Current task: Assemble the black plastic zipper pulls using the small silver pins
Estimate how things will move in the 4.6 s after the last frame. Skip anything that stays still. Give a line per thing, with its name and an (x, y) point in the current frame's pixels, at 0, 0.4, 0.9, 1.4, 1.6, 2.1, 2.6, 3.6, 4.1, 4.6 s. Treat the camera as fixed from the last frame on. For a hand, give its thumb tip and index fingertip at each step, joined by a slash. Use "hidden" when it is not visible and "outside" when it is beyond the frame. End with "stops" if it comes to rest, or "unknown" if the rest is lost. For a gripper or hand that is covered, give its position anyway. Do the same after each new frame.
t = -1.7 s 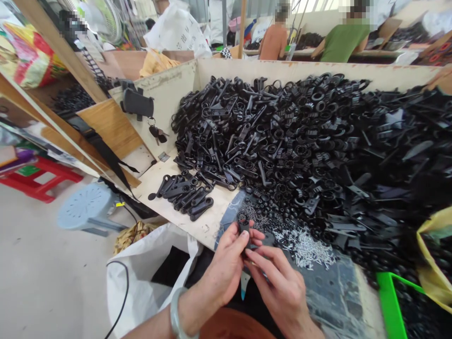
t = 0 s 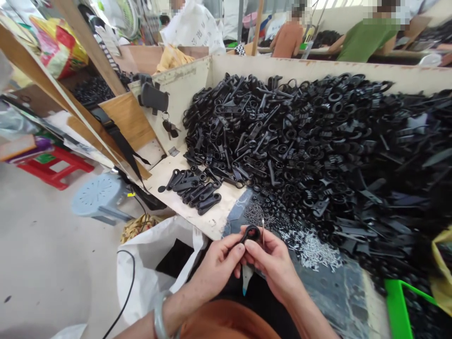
black plastic zipper pull with ring end: (249, 239) (246, 245) (242, 234) (223, 207) (227, 214) (234, 223) (189, 185) (205, 202) stops
black plastic zipper pull with ring end: hidden hidden hidden hidden hidden hidden hidden (237, 221) (249, 229) (253, 236)
thin metal pick tool: (263, 231) (264, 240) (260, 222) (256, 229) (255, 232) (251, 240) (278, 191) (291, 190) (296, 190) (292, 224)
small black plastic ring insert: hidden hidden hidden hidden hidden hidden hidden hidden (300, 201) (268, 230)
left hand: (249, 244)/(256, 238) (245, 250)/(251, 255) (243, 244)/(248, 238) (227, 209)/(231, 206) (231, 214)/(236, 208) (241, 225)/(242, 223) (197, 184)/(196, 178) (246, 203)/(248, 209) (250, 212)/(260, 214) (266, 245)/(263, 228)
right hand: (245, 240)/(242, 229) (242, 246)/(240, 247) (239, 231)/(236, 232) (240, 219)/(243, 212) (229, 232)/(232, 230) (238, 236)/(230, 232) (269, 194)/(268, 188) (264, 216)/(263, 226) (292, 198)/(291, 195) (274, 224)/(264, 220)

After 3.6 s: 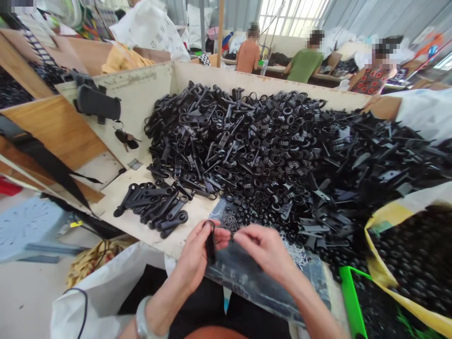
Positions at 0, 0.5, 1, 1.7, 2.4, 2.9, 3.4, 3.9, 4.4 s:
black plastic zipper pull with ring end: (210, 242) (222, 250) (227, 257) (221, 270) (227, 279) (220, 269) (216, 274) (216, 253) (224, 243)
thin metal pick tool: (261, 199) (265, 197) (263, 239) (249, 255) (258, 265) (247, 253) (250, 253) (253, 252) (235, 236)
small black plastic ring insert: hidden (270, 208) (241, 249) (227, 265) hidden hidden hidden hidden hidden
left hand: (218, 221)/(221, 225) (223, 230)/(233, 230) (240, 267)/(238, 244) (234, 279)/(236, 265) (235, 283)/(243, 289) (223, 278)/(221, 251) (225, 284)/(224, 277) (219, 253)/(219, 257) (222, 245)/(224, 244)
right hand: (237, 231)/(237, 242) (263, 206)/(262, 202) (246, 242)/(237, 237) (233, 263)/(225, 257) (236, 272)/(233, 246) (228, 256)/(222, 247) (221, 268)/(213, 257) (245, 250)/(242, 250) (236, 239)/(238, 245)

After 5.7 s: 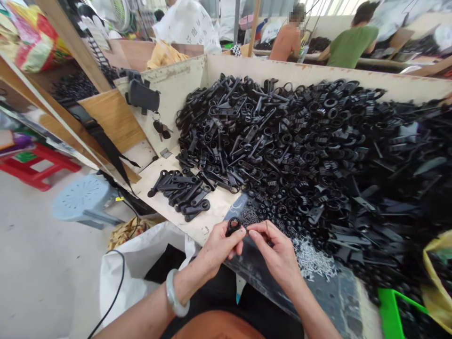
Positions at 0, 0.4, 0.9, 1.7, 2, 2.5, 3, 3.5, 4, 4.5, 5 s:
black plastic zipper pull with ring end: (233, 228) (234, 228) (237, 232) (240, 232) (237, 235) (237, 251) (239, 253) (240, 265) (244, 268) (244, 265) (244, 264)
thin metal pick tool: (268, 230) (267, 232) (272, 233) (272, 233) (273, 240) (279, 255) (283, 263) (280, 266) (277, 264) hidden hidden
left hand: (249, 228)/(243, 238) (248, 227)/(241, 237) (253, 233)/(248, 241) (249, 236)/(240, 244) (250, 236)/(243, 248) (257, 258)/(252, 263) (259, 255)/(255, 264) (258, 257)/(252, 268) (253, 294)/(253, 272) (249, 287)/(256, 273) (245, 287)/(250, 265)
right hand: (251, 230)/(246, 233) (251, 233)/(248, 236) (253, 234)/(254, 241) (257, 234)/(256, 239) (259, 242)/(257, 247) (257, 258)/(255, 256) (260, 261)/(255, 258) (259, 262)/(256, 255) (258, 265)/(257, 262) (251, 266)/(249, 267) (251, 266)/(249, 272)

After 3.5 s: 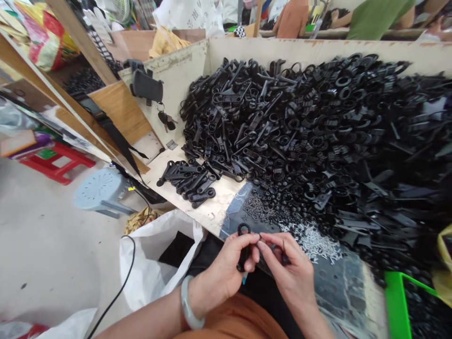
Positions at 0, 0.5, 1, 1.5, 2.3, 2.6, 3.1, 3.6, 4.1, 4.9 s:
black plastic zipper pull with ring end: (244, 245) (248, 248) (248, 245) (249, 245) (244, 237) (245, 236) (244, 235) (244, 236) (243, 237) (218, 211)
thin metal pick tool: (283, 246) (280, 244) hidden hidden (249, 255) (250, 251) (252, 245) (251, 243) (249, 244) hidden
left hand: (262, 237)/(256, 248) (257, 269)/(256, 251) (253, 265)/(259, 253) (249, 264)/(254, 245) (251, 241)/(250, 242) (252, 238)/(252, 239) (251, 239)/(250, 237) (251, 238)/(250, 238) (247, 239)/(248, 239) (229, 213)/(221, 211)
right hand: (263, 243)/(259, 237) (262, 245)/(260, 242) (255, 247)/(253, 247) (255, 247)/(253, 252) (259, 255)/(244, 238) (268, 251)/(256, 233) (266, 254)/(251, 241) (267, 252)/(254, 242) (270, 257)/(253, 244) (336, 236)/(324, 227)

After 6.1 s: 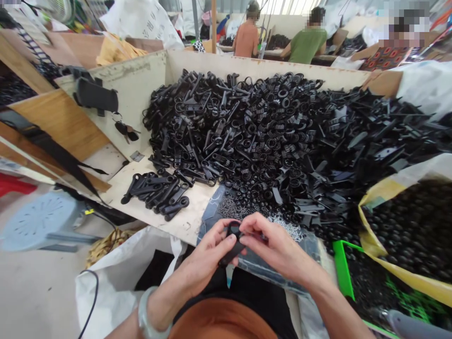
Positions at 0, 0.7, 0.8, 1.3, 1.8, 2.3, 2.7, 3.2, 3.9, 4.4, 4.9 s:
black plastic zipper pull with ring end: (234, 241) (218, 234) (218, 233) (219, 233) (220, 231) (221, 231) (227, 236) (227, 242) (233, 234) (223, 225) (160, 212)
thin metal pick tool: hidden hidden hidden (222, 275) hidden hidden hidden (240, 239) hidden hidden hidden
flat black plastic cover strip: (253, 235) (230, 232) (230, 233) (222, 247) (224, 243) hidden hidden hidden hidden hidden hidden
left hand: (240, 234)/(241, 224) (219, 226)/(220, 216) (219, 228)/(220, 217) (226, 228)/(226, 220) (223, 225)/(222, 216) (227, 229)/(225, 220) (230, 237)/(224, 217) (224, 254)/(230, 227) (227, 245)/(224, 261) (219, 236)/(227, 240) (165, 209)/(167, 206)
right hand: (241, 235)/(239, 236) (242, 237)/(233, 234) (242, 242)/(234, 235) (231, 253)/(221, 247) (231, 252)/(221, 238) (230, 250)/(222, 240) (229, 242)/(229, 237) (222, 246)/(221, 251) (230, 234)/(230, 230) (216, 230)/(213, 227) (214, 200)/(213, 197)

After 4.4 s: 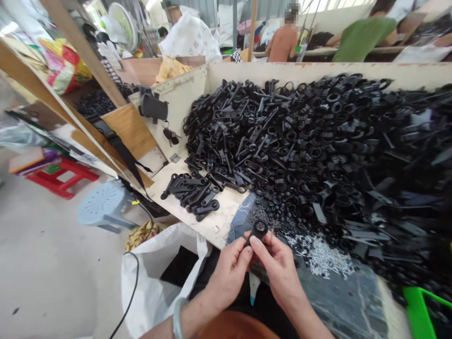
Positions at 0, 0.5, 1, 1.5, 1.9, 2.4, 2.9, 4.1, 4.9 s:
black plastic zipper pull with ring end: (256, 234) (195, 211) (202, 209) (209, 208) stops
thin metal pick tool: hidden hidden hidden hidden hidden hidden (283, 230) (274, 199) hidden
black plastic zipper pull shell: hidden hidden (254, 186) (289, 267) (300, 263) (250, 238) (252, 234) (251, 244) (266, 265)
black plastic zipper pull shell: hidden hidden hidden hidden hidden (297, 296) hidden (240, 213) (240, 213)
left hand: (253, 245)/(260, 251) (200, 209)/(202, 206) (201, 198)/(195, 185) (282, 258)/(287, 257) (269, 240)/(273, 237) (289, 298)/(295, 287) (247, 243)/(247, 234) (253, 225)/(265, 233) (271, 255)/(282, 256)
right hand: (251, 238)/(245, 235) (247, 206)/(245, 204) (262, 189)/(261, 186) (294, 276)/(283, 260) (322, 284)/(314, 266) (296, 297)/(283, 274) (279, 226)/(273, 228) (275, 201)/(271, 199) (287, 257)/(274, 247)

